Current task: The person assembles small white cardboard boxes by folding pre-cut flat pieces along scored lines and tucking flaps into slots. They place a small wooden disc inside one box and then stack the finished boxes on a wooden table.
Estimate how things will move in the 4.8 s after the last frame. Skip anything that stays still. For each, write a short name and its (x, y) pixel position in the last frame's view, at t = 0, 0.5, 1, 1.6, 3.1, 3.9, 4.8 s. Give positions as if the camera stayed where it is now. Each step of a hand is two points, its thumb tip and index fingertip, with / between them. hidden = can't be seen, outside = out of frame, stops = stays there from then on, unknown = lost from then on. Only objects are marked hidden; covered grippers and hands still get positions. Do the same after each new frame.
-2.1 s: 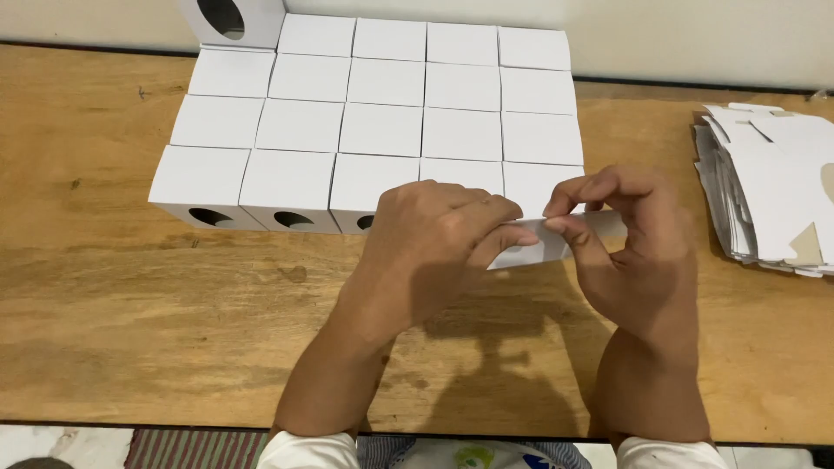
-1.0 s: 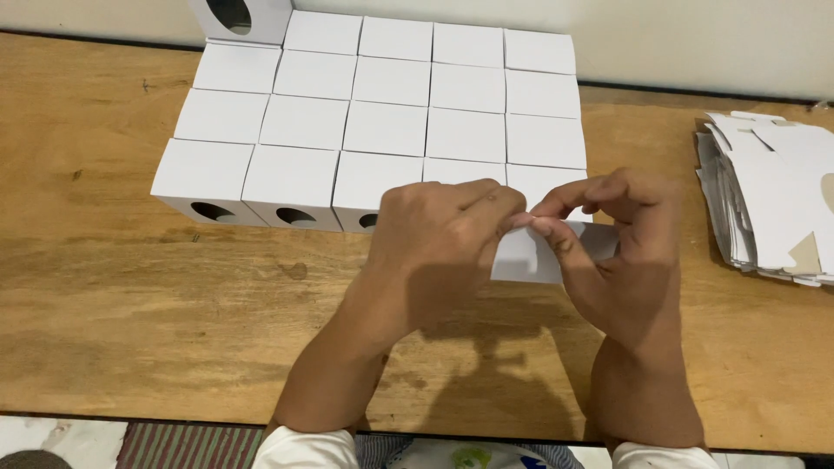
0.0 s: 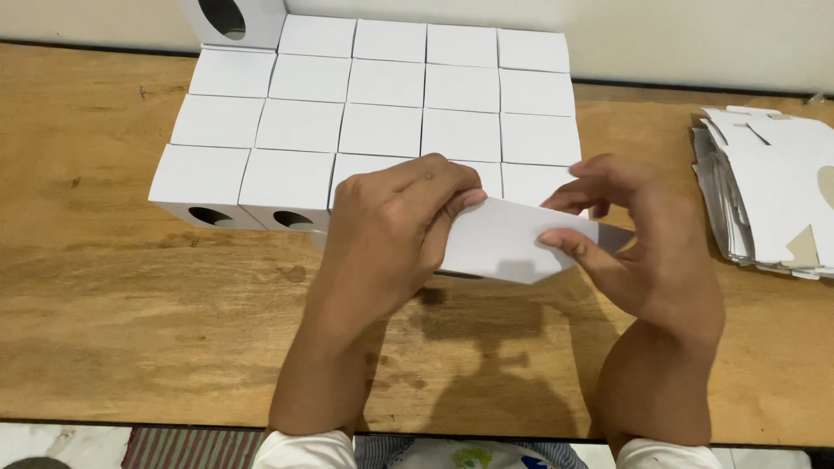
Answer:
white cardboard box with oval window: (502, 240) (525, 160) (508, 158) (472, 117) (555, 238) (570, 256) (550, 235)
left hand: (472, 184)/(474, 191) (432, 150)/(397, 93) (511, 200)/(373, 35) (350, 89)/(363, 56) (556, 277)/(591, 185) (528, 351)/(497, 193) (542, 333)/(463, 197)
right hand: (541, 238)/(575, 172) (656, 154)/(681, 123) (616, 174)/(629, 141) (593, 304)/(677, 135) (651, 199)/(718, 151) (626, 329)/(684, 258) (583, 319)/(613, 226)

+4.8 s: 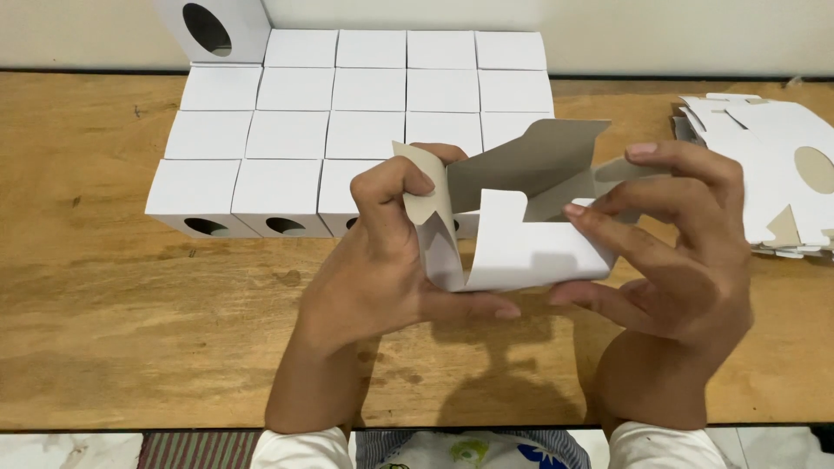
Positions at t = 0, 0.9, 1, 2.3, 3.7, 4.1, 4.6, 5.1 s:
white cardboard box with oval window: (515, 221) (518, 165) (515, 164) (521, 173) (496, 170) (492, 178) (480, 193) (476, 204)
left hand: (511, 314)/(427, 188) (504, 233)/(486, 171) (503, 229)/(502, 196) (496, 253)/(470, 225) (488, 256)/(456, 226) (483, 258)/(459, 224) (459, 264)/(443, 236) (448, 273)/(421, 247)
right hand: (553, 300)/(575, 210) (557, 225)/(558, 200) (559, 220)/(555, 202) (557, 206)/(557, 208) (499, 217)/(492, 241) (486, 230)/(479, 244) (471, 235)/(480, 251) (540, 223)/(537, 234)

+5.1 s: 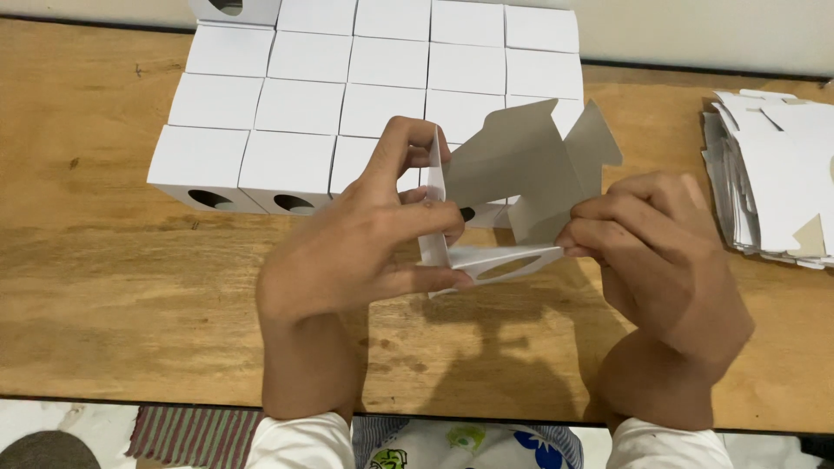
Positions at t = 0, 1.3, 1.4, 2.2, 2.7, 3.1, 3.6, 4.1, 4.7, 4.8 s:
white cardboard box with oval window: (508, 202) (537, 181) (534, 185) (527, 195) (526, 194) (513, 186) (517, 187) (514, 214) (492, 250) (497, 246)
left hand: (477, 275)/(448, 245) (487, 198)/(509, 202) (488, 189)/(501, 202) (503, 188)/(517, 91) (492, 213)/(493, 210) (533, 276)/(516, 212) (528, 277)/(524, 248) (520, 259)/(516, 241) (494, 245)/(484, 246) (495, 241)/(481, 245)
right hand: (574, 225)/(569, 237) (604, 250)/(651, 192) (602, 254)/(645, 199) (583, 248)/(552, 201) (571, 266)/(559, 212) (555, 254)/(555, 203) (590, 222)/(589, 219) (576, 229)/(581, 213) (539, 234)/(544, 232) (549, 214)/(550, 221)

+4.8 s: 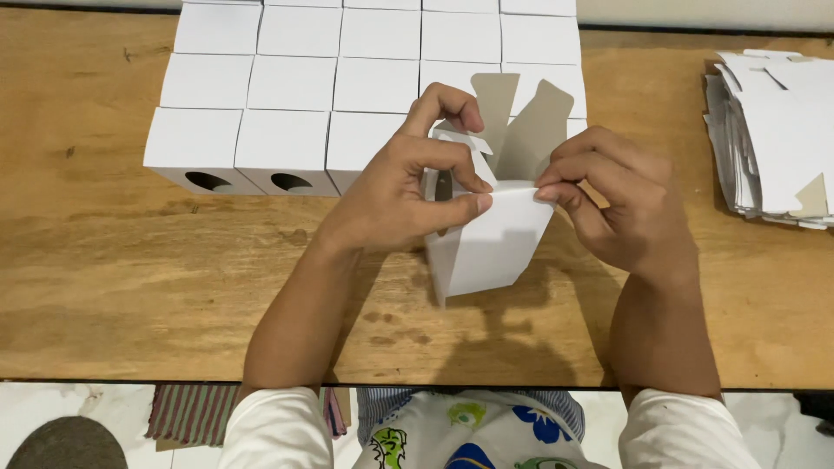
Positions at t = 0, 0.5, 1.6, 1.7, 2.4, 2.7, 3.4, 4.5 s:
white cardboard box with oval window: (493, 208) (496, 198) (509, 177) (515, 175) (536, 182) (521, 171) stops
left hand: (490, 201)/(476, 206) (498, 187)/(492, 189) (508, 202)/(498, 211) (508, 199)/(499, 206) (473, 167)/(512, 185) (479, 152)/(477, 162) (486, 161)/(483, 165) (537, 237)/(492, 95)
right hand: (544, 174)/(546, 181) (538, 172)/(543, 175) (571, 165)/(561, 172) (581, 173)/(565, 166) (618, 186)/(614, 161) (579, 219)/(618, 171) (575, 207)/(595, 148) (529, 235)/(544, 126)

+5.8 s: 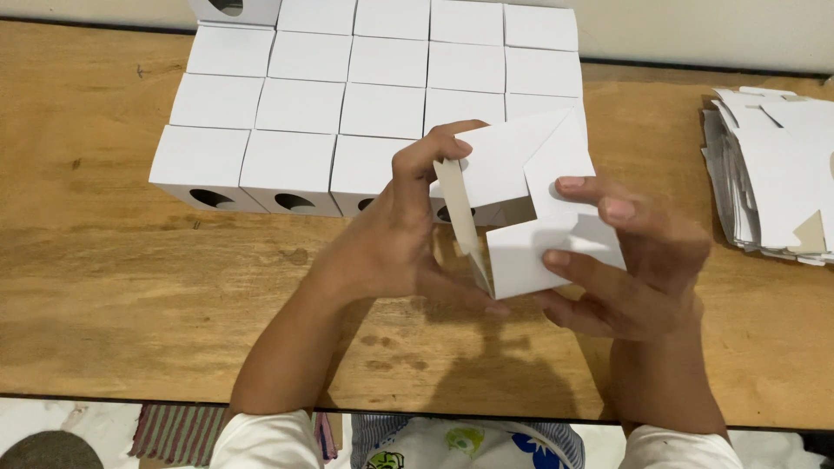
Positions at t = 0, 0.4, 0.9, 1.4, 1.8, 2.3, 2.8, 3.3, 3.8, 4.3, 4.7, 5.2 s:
white cardboard box with oval window: (532, 208) (530, 210) (529, 212) (517, 199) (511, 199) (515, 204) (523, 211) (533, 212) (536, 175) (539, 203) (474, 294) (385, 275)
left hand: (499, 308)/(464, 150) (509, 316)/(475, 189) (505, 319)/(461, 162) (506, 302)/(455, 147) (509, 305)/(456, 137) (515, 308)/(466, 142) (517, 325)/(478, 147) (520, 313)/(485, 156) (520, 286)/(429, 137) (496, 274)/(496, 161) (462, 409)/(446, 338) (415, 365)/(374, 315)
right hand: (546, 281)/(557, 252) (556, 290)/(524, 261) (581, 291)/(596, 265) (613, 246)/(592, 252) (595, 258)/(572, 263) (573, 261)/(560, 268) (561, 284)/(555, 285) (546, 306)/(524, 302) (617, 230)/(677, 174) (617, 208)/(650, 146) (554, 355)/(548, 282) (444, 365)/(438, 286)

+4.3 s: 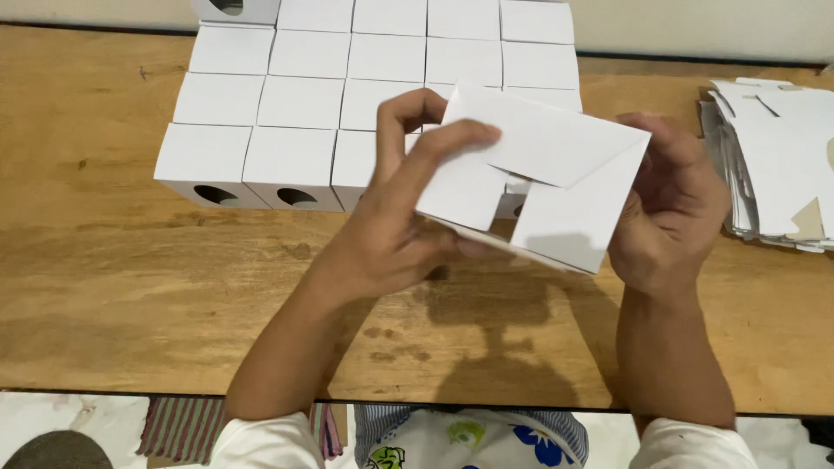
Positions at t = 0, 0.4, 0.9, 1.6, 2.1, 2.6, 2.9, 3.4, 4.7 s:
white cardboard box with oval window: (534, 180) (473, 274) (387, 262) (375, 253) (375, 245) (372, 241) (372, 240) (375, 243) (654, 229)
left hand: (492, 249)/(490, 137) (463, 387)/(445, 316) (418, 349)/(376, 300) (402, 321)/(368, 292) (391, 310)/(370, 288) (402, 313)/(369, 285) (399, 310)/(368, 284) (400, 316)/(354, 276) (606, 285)/(625, 227)
right hand: (613, 185)/(645, 122) (553, 333)/(546, 261) (447, 350)/(439, 271) (421, 319)/(411, 266) (413, 299)/(411, 252) (419, 293)/(414, 251) (411, 306)/(411, 251) (423, 297)/(421, 256) (621, 296)/(695, 252)

